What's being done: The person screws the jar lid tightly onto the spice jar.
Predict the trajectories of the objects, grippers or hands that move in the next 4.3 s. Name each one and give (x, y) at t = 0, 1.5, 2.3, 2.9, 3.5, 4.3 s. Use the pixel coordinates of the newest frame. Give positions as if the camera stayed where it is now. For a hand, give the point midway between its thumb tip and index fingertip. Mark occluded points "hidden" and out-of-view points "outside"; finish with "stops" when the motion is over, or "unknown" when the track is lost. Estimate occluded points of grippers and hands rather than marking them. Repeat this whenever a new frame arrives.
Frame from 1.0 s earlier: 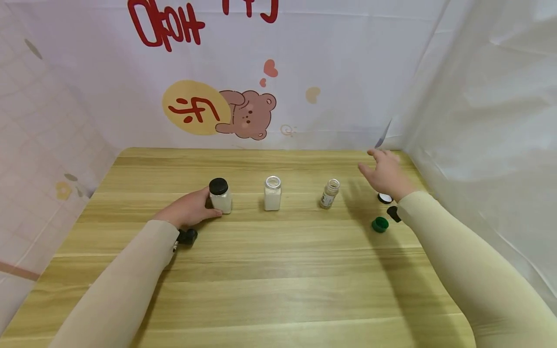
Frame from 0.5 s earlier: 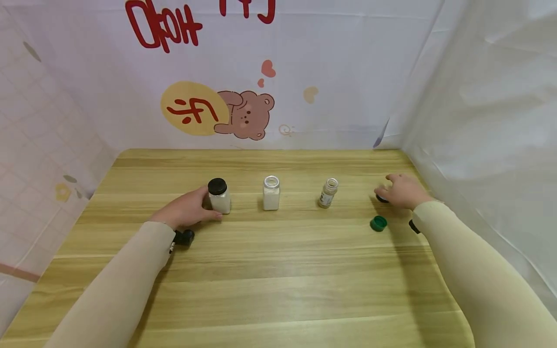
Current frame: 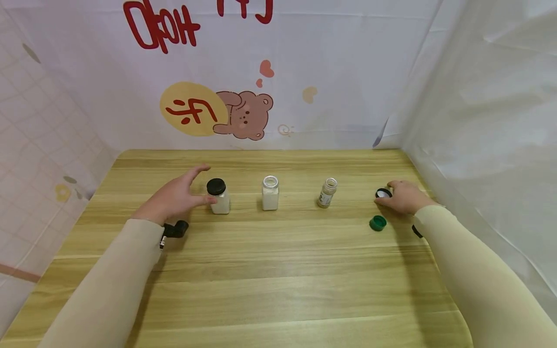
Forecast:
left hand: (215, 183) (269, 193) (270, 193) stops

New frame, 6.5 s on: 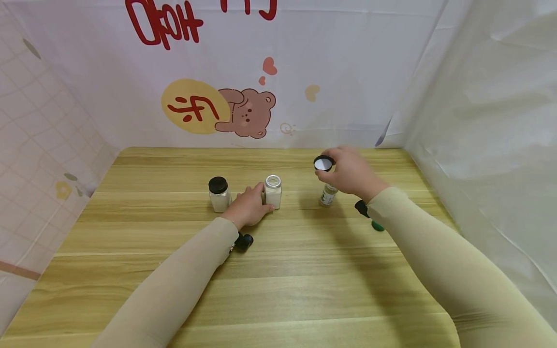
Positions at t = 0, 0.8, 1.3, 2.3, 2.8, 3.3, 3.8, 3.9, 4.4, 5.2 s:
black jar lid with white liner: (324, 163) (298, 173) (292, 178) (289, 181) (288, 181) (287, 179) (283, 178) (282, 178) (277, 178) (273, 180)
right hand: (320, 168) (296, 177) (291, 181) (288, 185) (287, 183) (283, 183) (278, 185) (277, 186) (273, 186) (270, 186)

